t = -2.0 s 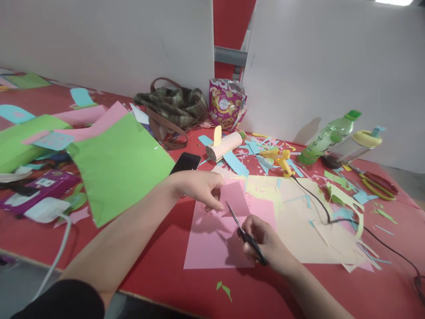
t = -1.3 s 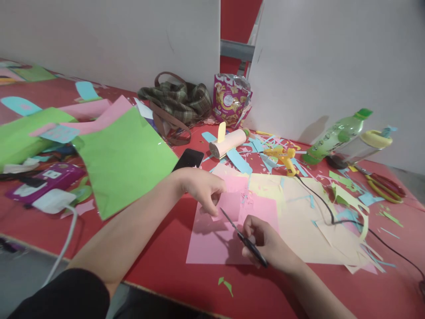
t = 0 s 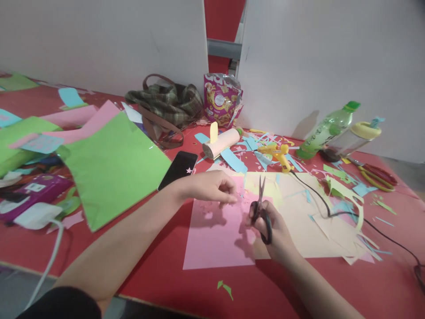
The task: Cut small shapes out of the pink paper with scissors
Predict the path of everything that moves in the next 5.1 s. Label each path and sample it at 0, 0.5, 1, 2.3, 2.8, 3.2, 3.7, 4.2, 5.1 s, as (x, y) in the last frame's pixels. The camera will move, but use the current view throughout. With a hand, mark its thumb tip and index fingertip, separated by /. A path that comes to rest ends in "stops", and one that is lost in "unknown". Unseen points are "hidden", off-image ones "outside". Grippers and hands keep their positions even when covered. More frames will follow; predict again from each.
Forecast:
black-handled scissors: (260, 210) (271, 208) (273, 207) (255, 214) (271, 206) (267, 207) (259, 209) (252, 214) (255, 214)
small pink paper piece: (239, 198) (254, 212) (253, 214) (244, 180) (254, 207) (252, 211) (241, 181) (247, 186) (251, 190)
left hand: (239, 203)/(228, 207) (257, 211)/(244, 220) (247, 219)/(244, 231) (242, 181)/(238, 195) (254, 207)/(249, 221) (252, 211)/(244, 223) (239, 181)/(234, 192) (244, 187)/(240, 198) (249, 189)/(246, 201)
right hand: (255, 218)/(263, 219) (256, 213)/(269, 212) (258, 210)/(273, 211) (254, 218)/(259, 219) (258, 209)/(270, 210) (254, 211)/(268, 212) (252, 218)/(261, 213) (255, 226)/(252, 221) (262, 223)/(254, 220)

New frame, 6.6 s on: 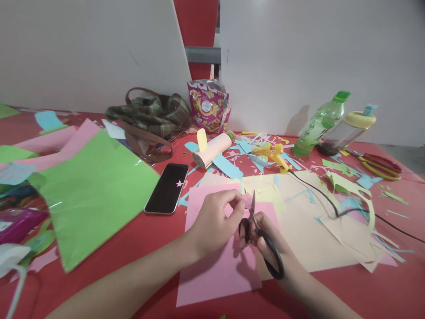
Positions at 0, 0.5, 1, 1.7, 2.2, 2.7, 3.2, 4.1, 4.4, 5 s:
black-handled scissors: (256, 228) (257, 228) (256, 228) (255, 229) (255, 228) (255, 229) (268, 220) (277, 218) (270, 219) (254, 227)
small pink paper piece: (248, 200) (249, 202) (247, 202) (247, 202) (247, 201) (247, 202) (246, 201) (257, 224) (253, 217) (244, 197)
left hand: (245, 201)/(242, 216) (247, 201)/(242, 218) (245, 203)/(242, 217) (243, 204)/(240, 218) (242, 203)/(239, 218) (245, 204)/(241, 221) (243, 202)/(239, 217) (255, 227)/(249, 242) (249, 217)/(240, 232) (239, 196)/(232, 214)
right hand: (260, 237)/(256, 237) (260, 237)/(251, 237) (260, 238)/(256, 239) (259, 239)/(256, 238) (256, 238)/(256, 237) (256, 235)/(256, 236) (260, 225)/(263, 224) (258, 222)/(274, 221) (255, 226)/(268, 223) (254, 239)/(258, 234)

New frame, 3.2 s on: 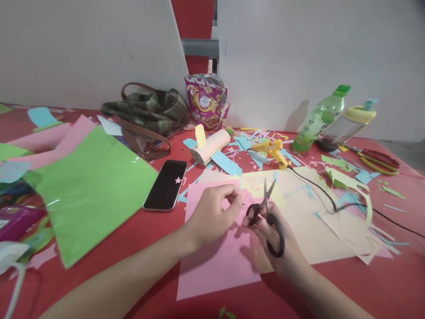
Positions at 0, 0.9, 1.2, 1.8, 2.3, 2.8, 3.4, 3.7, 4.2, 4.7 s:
black-handled scissors: (266, 215) (276, 213) (269, 214) (253, 222) (253, 225) stops
small pink paper piece: (245, 197) (255, 219) (251, 213) (242, 193) (243, 200) (245, 202) (249, 203) stops
left hand: (241, 198)/(238, 212) (254, 222)/(248, 237) (248, 213)/(238, 227) (238, 191)/(231, 209) (242, 198)/(237, 214) (245, 200)/(241, 218) (248, 203)/(244, 225) (248, 205)/(242, 226) (245, 208)/(241, 229) (244, 206)/(236, 225)
right hand: (259, 220)/(262, 219) (257, 217)/(272, 216) (253, 221)/(267, 218) (253, 234)/(257, 229) (256, 235)/(255, 231) (259, 235)/(255, 235) (259, 232)/(253, 234) (258, 232)/(254, 235) (251, 235)/(252, 237) (250, 232)/(252, 236)

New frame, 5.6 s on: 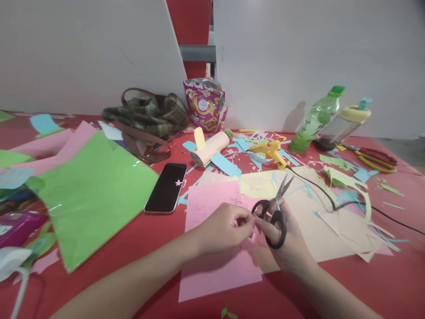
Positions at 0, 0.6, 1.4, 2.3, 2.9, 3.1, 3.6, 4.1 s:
black-handled scissors: (274, 211) (276, 211) (253, 226) (252, 227) stops
small pink paper piece: (255, 219) (253, 215) (239, 192) (242, 199) stops
left hand: (254, 223)/(246, 239) (247, 212)/(247, 228) (236, 193)/(233, 208) (240, 201)/(236, 215) (241, 200)/(235, 215) (241, 200)/(232, 215) (237, 202)/(229, 215) (238, 203)/(228, 215)
right hand: (256, 218)/(269, 215) (259, 215)/(274, 214) (253, 239)/(254, 231) (259, 242)/(253, 234) (258, 241)/(254, 235) (259, 242)/(253, 236) (255, 243)/(254, 238) (254, 241)/(254, 238)

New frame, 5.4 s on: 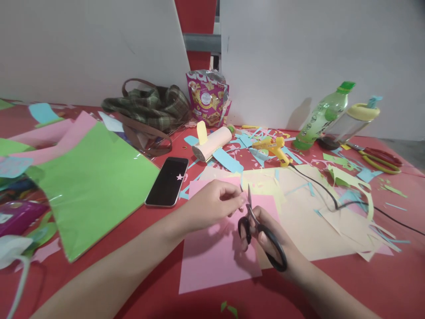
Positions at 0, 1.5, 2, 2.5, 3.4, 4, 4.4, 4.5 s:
black-handled scissors: (255, 223) (257, 225) (255, 225) (256, 226) (267, 211) (274, 210) stops
small pink paper piece: (245, 198) (249, 202) (249, 204) (250, 206) (252, 208) (254, 219) (253, 214) (257, 213)
left hand: (247, 199)/(240, 215) (251, 201)/(245, 222) (249, 202)/(244, 223) (250, 207)/(247, 226) (251, 207)/(247, 224) (251, 220)/(246, 233) (249, 207)/(244, 221) (254, 212)/(248, 225)
right hand: (261, 236)/(255, 233) (259, 234)/(257, 234) (254, 231)/(254, 235) (254, 232)/(254, 233) (261, 217)/(266, 221) (255, 219)/(265, 213) (258, 216)/(273, 215) (259, 215)/(274, 214)

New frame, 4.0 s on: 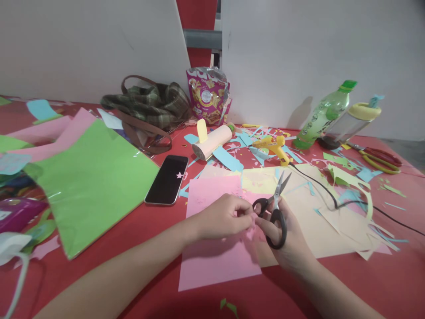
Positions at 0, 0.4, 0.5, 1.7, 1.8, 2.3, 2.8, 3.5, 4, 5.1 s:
black-handled scissors: (274, 209) (276, 209) (276, 207) (253, 221) (253, 221) (254, 222) (253, 222) (252, 223) (251, 224) (256, 219)
small pink paper piece: (254, 218) (253, 213) (257, 212) (245, 192) (245, 192) (246, 192) (243, 193) (242, 194) (241, 194) (249, 194)
left hand: (251, 219)/(246, 231) (249, 206)/(244, 219) (254, 211)/(248, 224) (246, 192)/(241, 208) (246, 193)/(241, 208) (246, 193)/(240, 207) (244, 193)/(237, 208) (244, 196)/(232, 209) (243, 198)/(234, 210) (253, 195)/(249, 212)
right hand: (256, 218)/(265, 211) (258, 215)/(273, 214) (259, 214)/(274, 213) (259, 234)/(254, 230) (260, 233)/(254, 230) (260, 233)/(255, 230) (257, 235)/(256, 232) (259, 238)/(255, 231) (256, 237)/(256, 232) (262, 230)/(259, 228)

